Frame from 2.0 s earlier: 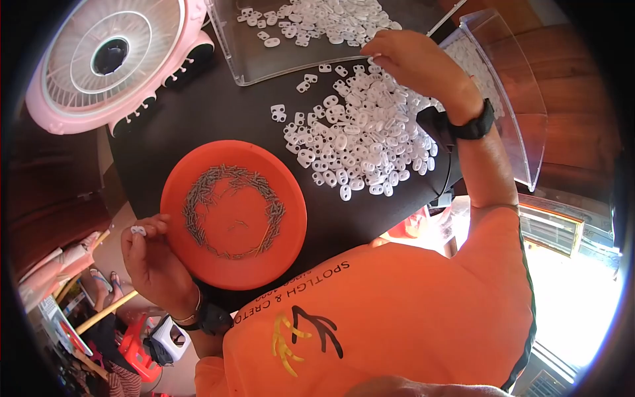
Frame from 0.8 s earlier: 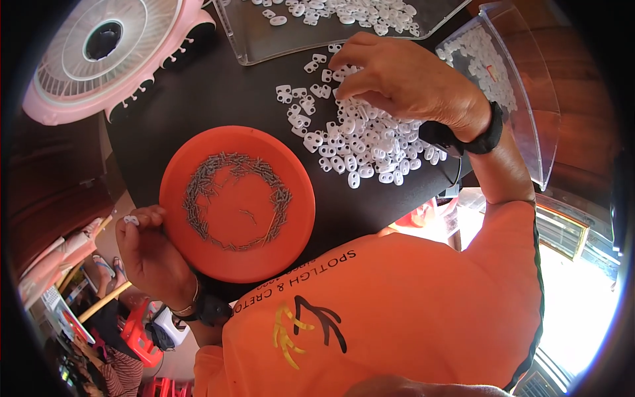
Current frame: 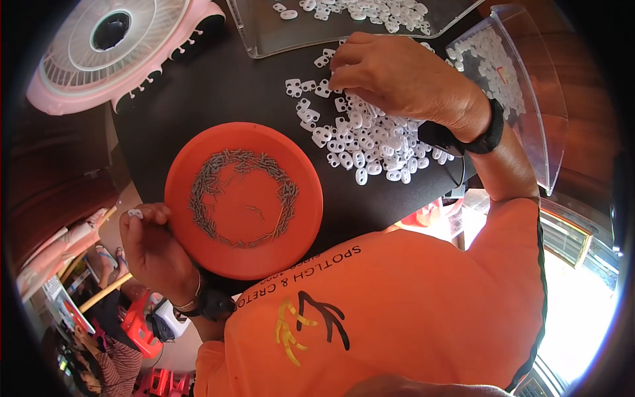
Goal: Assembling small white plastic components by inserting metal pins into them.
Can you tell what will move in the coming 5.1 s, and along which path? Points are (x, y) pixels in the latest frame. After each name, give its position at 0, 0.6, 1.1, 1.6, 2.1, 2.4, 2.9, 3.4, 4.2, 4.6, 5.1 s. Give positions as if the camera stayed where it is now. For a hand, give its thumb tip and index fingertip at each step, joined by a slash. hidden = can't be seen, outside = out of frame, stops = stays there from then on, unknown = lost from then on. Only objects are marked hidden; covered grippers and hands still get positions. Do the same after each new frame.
red plate of metal pins: (244, 200) (244, 200) (244, 200) (244, 200) (258, 207) (259, 205) (258, 190) (264, 166) (266, 152) stops
small white two-hole plastic insert: (135, 213) (145, 249) (140, 265) (162, 260) (183, 257) (179, 248) (173, 226) (174, 197) (274, 230) (205, 189) (224, 191)
left hand: (131, 222)/(140, 221) (142, 254)/(149, 251) (136, 271)/(143, 268) (158, 264)/(167, 262) (178, 261)/(189, 260) (172, 251)/(182, 250) (167, 233)/(174, 229) (166, 203)/(175, 198) (266, 224)/(273, 235) (203, 194)/(221, 199) (223, 194)/(233, 204)
right hand: (354, 88)/(348, 84) (369, 98)/(361, 90) (389, 114)/(381, 102) (366, 149)/(342, 142) (399, 137)/(394, 129) (388, 215)/(385, 205) (363, 221)/(354, 210) (347, 202)/(338, 192) (294, 241)/(292, 231) (330, 149)/(323, 137) (285, 136)/(283, 132)

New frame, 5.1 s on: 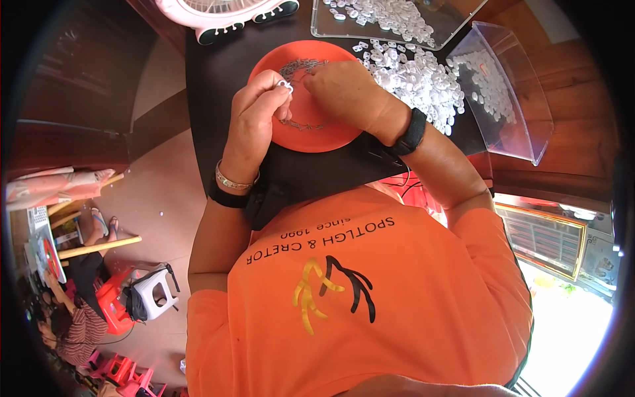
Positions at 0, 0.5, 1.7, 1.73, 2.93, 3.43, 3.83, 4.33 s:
small white two-hole plastic insert: (285, 86) (294, 89) (315, 103) (315, 103) (313, 114) (297, 102) (301, 103) (316, 100)
thin metal pin: hidden (316, 70) (317, 97) (317, 97) hidden (303, 95) (306, 97) (321, 93)
white oval plastic shell: hidden hidden hidden hidden hidden hidden (384, 54) (370, 68)
left hand: (284, 87)/(285, 101) (292, 91)/(295, 103) (314, 104)/(310, 118) (314, 104)/(310, 118) (318, 118)/(307, 131) (294, 102)/(296, 118) (296, 103)/(301, 116) (313, 99)/(318, 114)
right hand: (323, 92)/(321, 91) (326, 73)/(322, 68) (323, 90)/(324, 99) (324, 90)/(324, 99) (323, 106)/(327, 112) (387, 58)/(387, 53) (385, 57)/(383, 55) (380, 65)/(367, 57)

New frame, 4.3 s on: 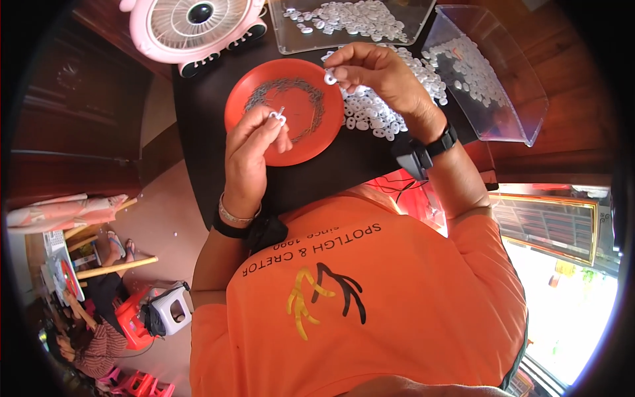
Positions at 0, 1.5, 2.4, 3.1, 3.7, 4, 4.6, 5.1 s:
small white two-hole plastic insert: (278, 118) (267, 126) (272, 130) hidden hidden hidden hidden hidden
thin metal pin: (282, 110) (270, 119) hidden hidden hidden hidden hidden hidden
white oval plastic shell: (330, 76) (273, 112) (272, 122) (275, 133) (425, 47) (486, 28) hidden hidden
left hand: (274, 118)/(283, 130) (265, 129)/(270, 141) (265, 124)/(278, 137) (257, 130)/(277, 130) (262, 131)/(278, 139) (258, 131)/(273, 137) (265, 134)/(279, 140) (279, 121)/(298, 130)
right hand: (338, 72)/(327, 66) (281, 108)/(274, 104) (281, 126)/(275, 118) (273, 145)/(270, 126) (299, 117)/(297, 101) (468, 9)/outside (354, 61)/(356, 58) (315, 108)/(314, 101)

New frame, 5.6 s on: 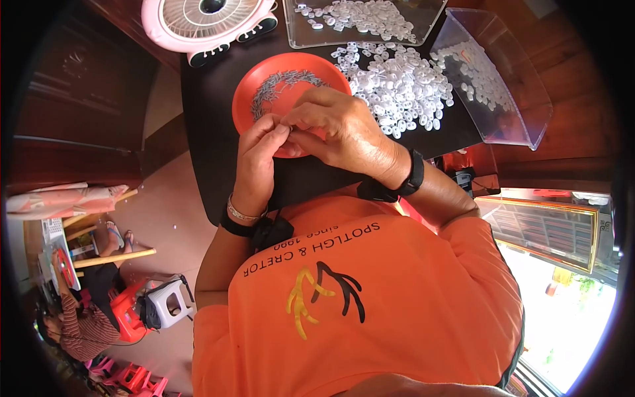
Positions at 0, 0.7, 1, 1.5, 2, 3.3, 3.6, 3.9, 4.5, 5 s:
small white two-hole plastic insert: (289, 128) (248, 125) (265, 126) (293, 125) (294, 124) (281, 122) (304, 122) (291, 118) (284, 125) (287, 125)
white oval plastic shell: hidden hidden hidden hidden hidden (355, 94) (336, 90) (301, 116) (294, 111) (295, 111)
left hand: (281, 123)/(296, 127) (245, 125)/(254, 138) (263, 128)/(268, 138) (289, 126)/(294, 139) (293, 125)/(296, 138) (280, 122)/(280, 138) (301, 121)/(305, 136) (289, 119)/(300, 132) (281, 126)/(285, 139) (285, 127)/(288, 140)
right hand: (297, 133)/(292, 120) (307, 108)/(310, 103) (303, 106)/(304, 99) (300, 106)/(300, 115) (301, 106)/(301, 115) (362, 97)/(360, 88) (344, 90)/(333, 81) (311, 113)/(310, 112) (304, 111)/(299, 103) (304, 111)/(300, 105)

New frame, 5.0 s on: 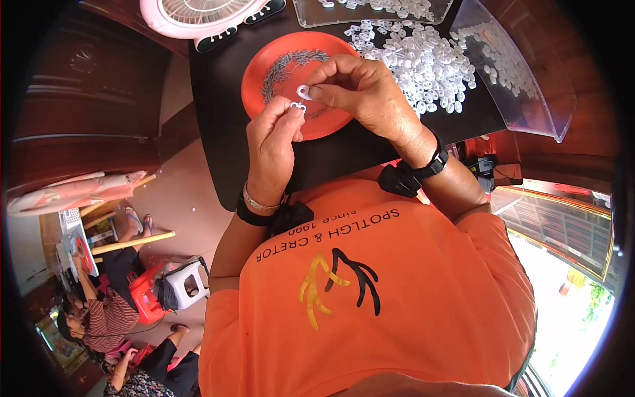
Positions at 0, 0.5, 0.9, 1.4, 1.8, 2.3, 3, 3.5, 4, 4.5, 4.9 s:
white oval plastic shell: (305, 92) (300, 97) (301, 104) (303, 111) (300, 110) hidden hidden hidden hidden hidden hidden
small white two-hole plastic insert: hidden hidden hidden hidden hidden hidden (368, 36) (345, 49) (278, 101) (245, 119) (250, 120)
left hand: (295, 109)/(300, 123) (293, 105)/(304, 116) (293, 102)/(310, 110) (284, 109)/(302, 111) (279, 107)/(300, 116) (296, 113)/(311, 115) (284, 123)/(302, 123) (296, 100)/(310, 102) (262, 99)/(281, 103) (241, 121)/(250, 126) (248, 122)/(255, 129)
right hand: (314, 92)/(310, 86) (306, 114)/(303, 98) (303, 125)/(300, 99) (303, 124)/(297, 103) (309, 116)/(304, 98) (457, 10)/(457, 1) (374, 36)/(369, 31) (355, 45)/(347, 35) (286, 96)/(283, 91) (297, 123)/(292, 118) (290, 108)/(292, 102)

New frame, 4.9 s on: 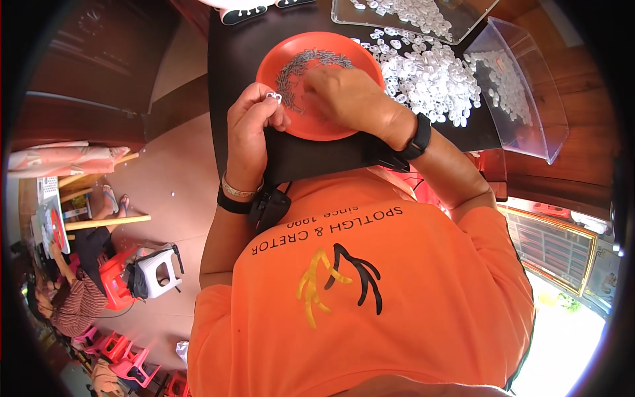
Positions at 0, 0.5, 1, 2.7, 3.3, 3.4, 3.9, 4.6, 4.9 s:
small white two-hole plastic insert: (274, 97) (317, 98) (320, 103) (316, 100) (315, 84) (312, 83) (311, 83) (304, 86) (321, 94)
thin metal pin: hidden (321, 91) (322, 97) (321, 92) (315, 77) (312, 75) (311, 74) (305, 78) (322, 86)
white oval plastic shell: hidden hidden hidden (381, 60) (324, 76) (323, 80) (332, 77) (335, 92) (325, 76)
left hand: (271, 99)/(277, 108) (314, 99)/(315, 112) (318, 101)/(318, 116) (311, 98)/(313, 112) (306, 84)/(321, 94) (302, 84)/(317, 93) (302, 84)/(314, 92) (297, 86)/(306, 97) (314, 93)/(320, 106)
right hand: (311, 95)/(313, 90) (318, 79)/(321, 98) (319, 87)/(320, 100) (384, 60)/(385, 56) (335, 68)/(323, 60) (335, 73)/(321, 64) (338, 74)/(330, 76) (336, 82)/(335, 80) (333, 64)/(332, 63)

